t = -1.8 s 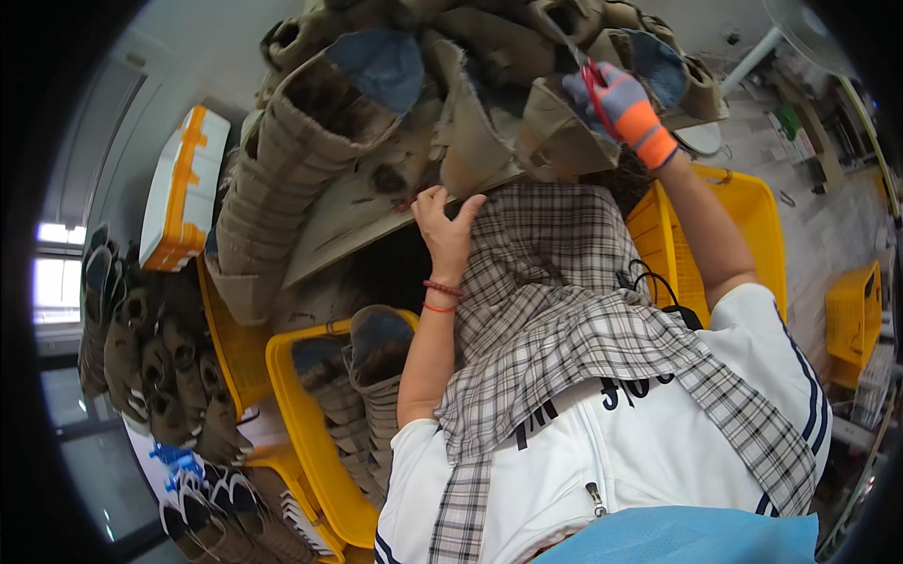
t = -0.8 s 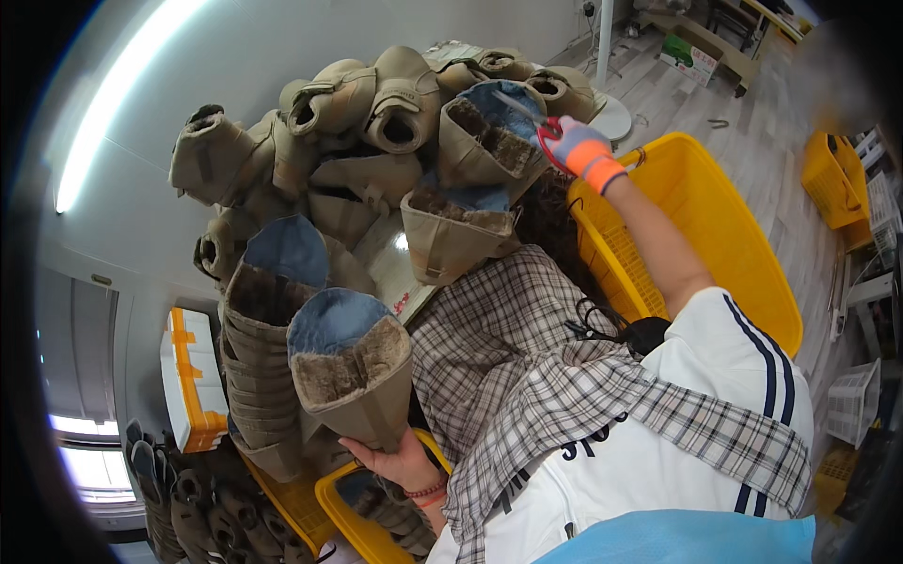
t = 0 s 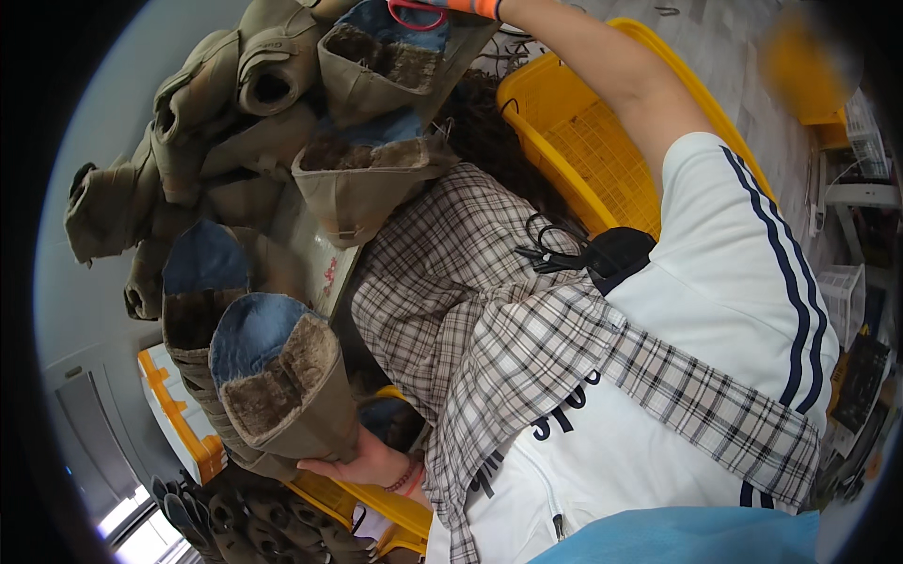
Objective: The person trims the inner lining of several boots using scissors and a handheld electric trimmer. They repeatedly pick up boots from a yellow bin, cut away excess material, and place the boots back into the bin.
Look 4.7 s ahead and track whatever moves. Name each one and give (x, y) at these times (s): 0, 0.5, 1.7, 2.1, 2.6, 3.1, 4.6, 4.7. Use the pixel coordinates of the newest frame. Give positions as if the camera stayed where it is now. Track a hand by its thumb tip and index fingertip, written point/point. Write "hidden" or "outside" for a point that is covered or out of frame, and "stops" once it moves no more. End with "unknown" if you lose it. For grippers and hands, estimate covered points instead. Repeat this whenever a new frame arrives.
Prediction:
red-handled scissors: (411, 10) outside hidden hidden (397, 9) stops
green electric trimmer: hidden hidden hidden (592, 171) (609, 150) (648, 145) (383, 152) (383, 166)
tan fur-lined boot upper: (285, 384) (286, 365) (271, 381) (256, 405) (232, 383) (228, 354) (291, 331) (293, 333)
left hand: (313, 459)/(291, 442) (301, 449)/(288, 425) (294, 475)/(282, 441) (293, 487)/(272, 468) (262, 449)/(239, 441) (241, 421)/(219, 417) (272, 395)/(264, 376) (274, 396)/(267, 377)
right hand: outside (419, 4)/outside (540, 77)/(532, 85) (593, 152)/(596, 153) (620, 180)/(623, 179) (662, 138)/(657, 143) (421, 186)/(401, 132) (422, 196)/(398, 143)

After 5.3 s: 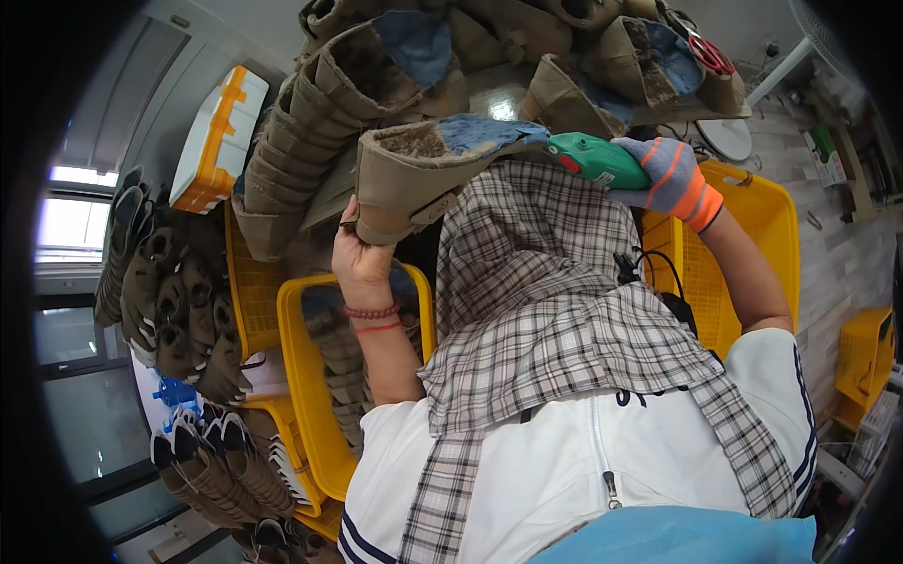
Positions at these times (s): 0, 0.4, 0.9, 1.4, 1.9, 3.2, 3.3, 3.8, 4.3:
green electric trimmer: (598, 161) (598, 170) (599, 181) (598, 183) (586, 163) (648, 104) (659, 119) (538, 270) (590, 268)
tan fur-lined boot upper: (426, 172) (439, 169) (448, 162) (448, 134) (444, 113) (522, 86) (515, 107) (423, 195) (461, 248)
left hand: (347, 202)/(359, 180) (358, 192)/(373, 171) (359, 184)/(377, 161) (357, 184)/(371, 148) (431, 188)/(419, 144) (517, 183)/(524, 168) (472, 188)/(472, 172) (336, 234)/(342, 240) (373, 251)/(387, 255)
right hand: (613, 194)/(613, 145) (614, 206)/(613, 153) (614, 216)/(616, 158) (606, 224)/(608, 162) (592, 217)/(592, 160) (648, 139)/(641, 133) (650, 151)/(649, 143) (559, 290)/(570, 260) (565, 228)/(571, 218)

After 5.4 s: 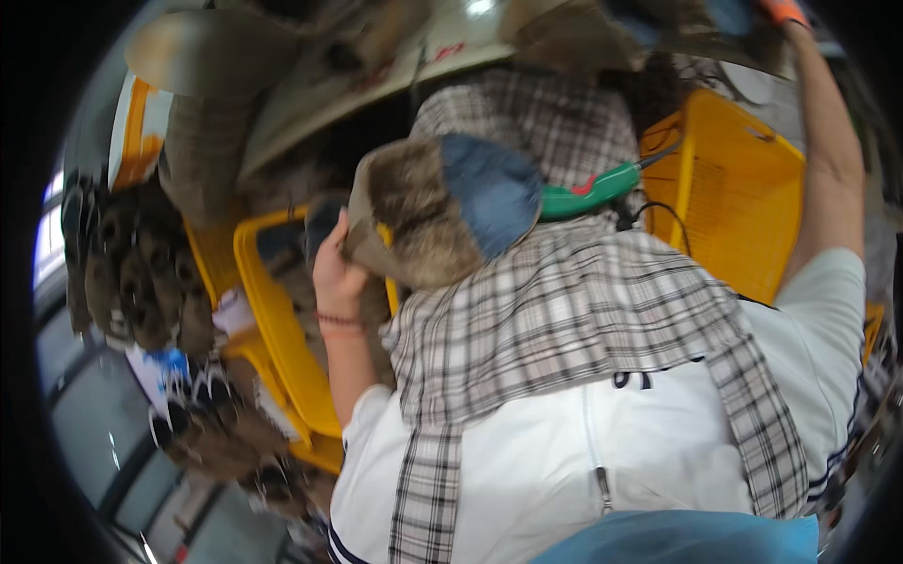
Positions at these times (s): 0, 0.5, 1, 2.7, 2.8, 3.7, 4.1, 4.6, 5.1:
red-handled scissors: hidden hidden (672, 76) (438, 165) (437, 162) (624, 47) outside outside outside
tan fur-lined boot upper: (442, 209) (443, 208) (447, 205) (439, 211) (439, 209) (343, 90) outside outside outside
left hand: (342, 217)/(360, 205) (344, 218)/(365, 211) (348, 224)/(373, 216) (357, 211)/(369, 200) (357, 210)/(369, 199) (224, 179)/(242, 144) outside (227, 0)/outside outside

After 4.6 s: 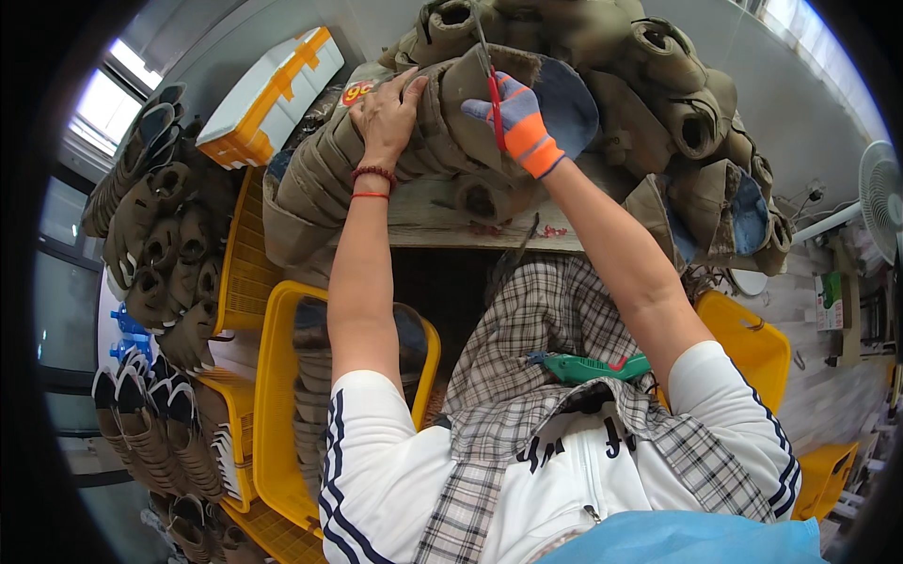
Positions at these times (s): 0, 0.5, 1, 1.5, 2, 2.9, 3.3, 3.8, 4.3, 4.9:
red-handled scissors: (492, 85) (507, 100) (663, 228) (664, 270) (737, 277) (740, 255) stops
green electric trimmer: (593, 368) (593, 368) (593, 368) (593, 368) (593, 368) (589, 368) (599, 357) (645, 315) (644, 333) (643, 335)
tan fur-lined boot upper: (501, 107) (535, 132) (614, 209) stops
tan fur-lined boot upper: (656, 214) (656, 214) (656, 214) (618, 273) (588, 309) (552, 329) (496, 320) (511, 318) (526, 317) (575, 327)
left hand: (426, 82)/(417, 69) (435, 86)/(418, 71) (542, 232)/(548, 233) (502, 259)/(526, 252) (459, 329)/(469, 314) (450, 331)/(459, 308) (368, 290)/(400, 271) (395, 281)/(419, 271) (423, 270)/(454, 264) (446, 293)/(470, 265)
right hand: (462, 105)/(473, 88) (501, 122)/(515, 110) (651, 243)/(664, 226) (653, 272)/(658, 261) (741, 280)/(746, 284) (591, 386)/(592, 352) (601, 375)/(601, 337) (640, 341)/(658, 300) (638, 357)/(655, 316) (634, 364)/(653, 317)

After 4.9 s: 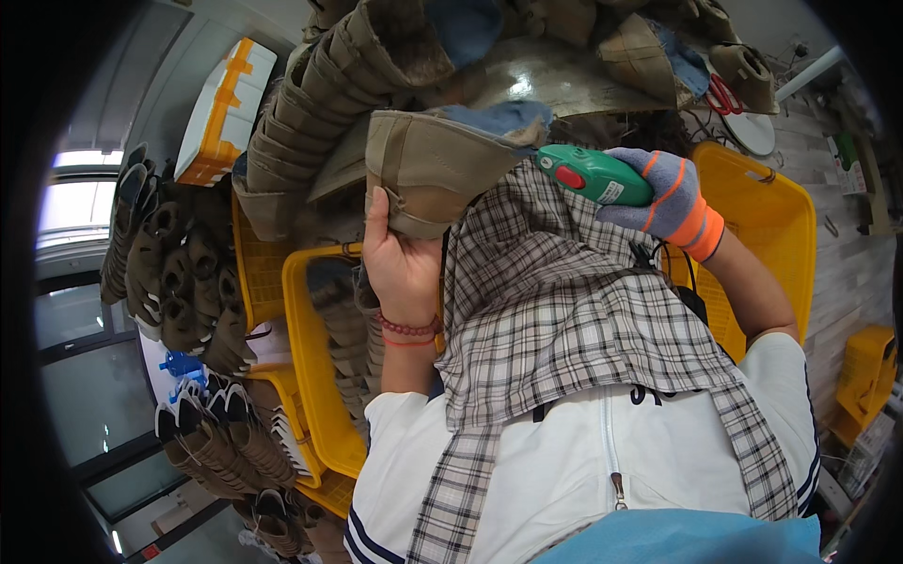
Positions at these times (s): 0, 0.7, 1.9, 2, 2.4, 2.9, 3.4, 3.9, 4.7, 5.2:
red-handled scissors: (718, 90) (718, 90) (718, 90) (718, 90) (718, 90) (718, 90) (718, 90) (678, 116) (578, 185) (475, 243)
green electric trimmer: (594, 175) (572, 149) (584, 112) (584, 106) (625, 104) (563, 237) (587, 239) stops
tan fur-lined boot upper: (444, 164) (435, 138) (460, 113) (467, 116) (469, 157) (452, 219) (462, 262) (474, 279) (475, 278) (468, 281)
left hand: (371, 196)/(389, 165) (462, 218)/(445, 182) (503, 213)/(523, 181) (504, 222)/(523, 191) (434, 249)/(430, 216) (358, 237)/(373, 250) (389, 244)/(399, 253) (393, 249)/(417, 248) (382, 265)/(402, 258) (385, 256)/(404, 250)
right hand: (604, 214)/(606, 156) (580, 197)/(585, 137) (588, 152)/(594, 122) (589, 144)/(593, 118) (629, 132)/(636, 117) (574, 257)/(569, 217) (695, 108)/(697, 104) (732, 100)/(742, 99) (598, 200)/(584, 164) (499, 228)/(499, 215)

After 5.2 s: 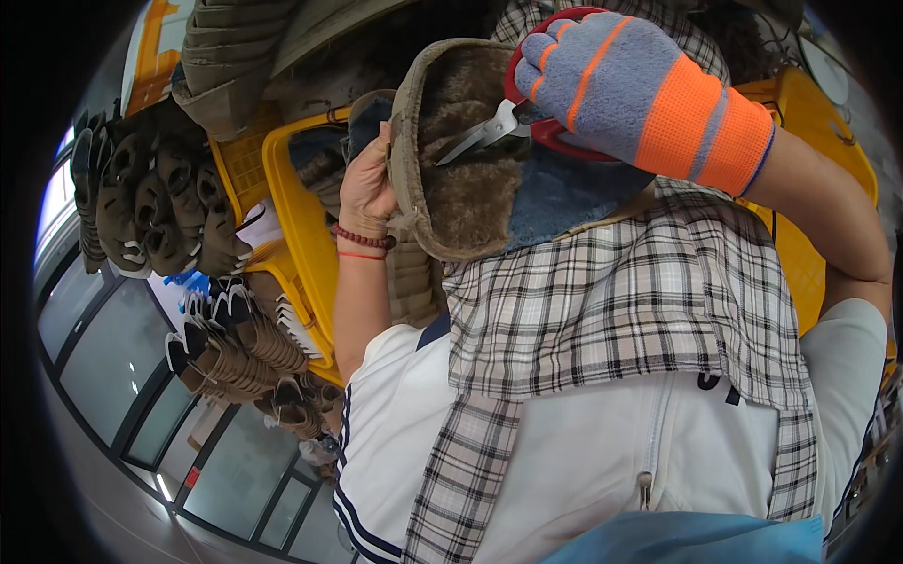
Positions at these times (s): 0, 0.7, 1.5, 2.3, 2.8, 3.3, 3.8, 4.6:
red-handled scissors: (514, 117) (648, 16) outside hidden hidden hidden outside outside
tan fur-lined boot upper: (494, 158) (471, 133) outside hidden hidden hidden hidden hidden
left hand: (377, 129)/(402, 119) (335, 138)/(354, 116) (279, 72)/(311, 25) unknown
right hand: (558, 104)/(559, 83) (678, 44)/(685, 10) outside unknown

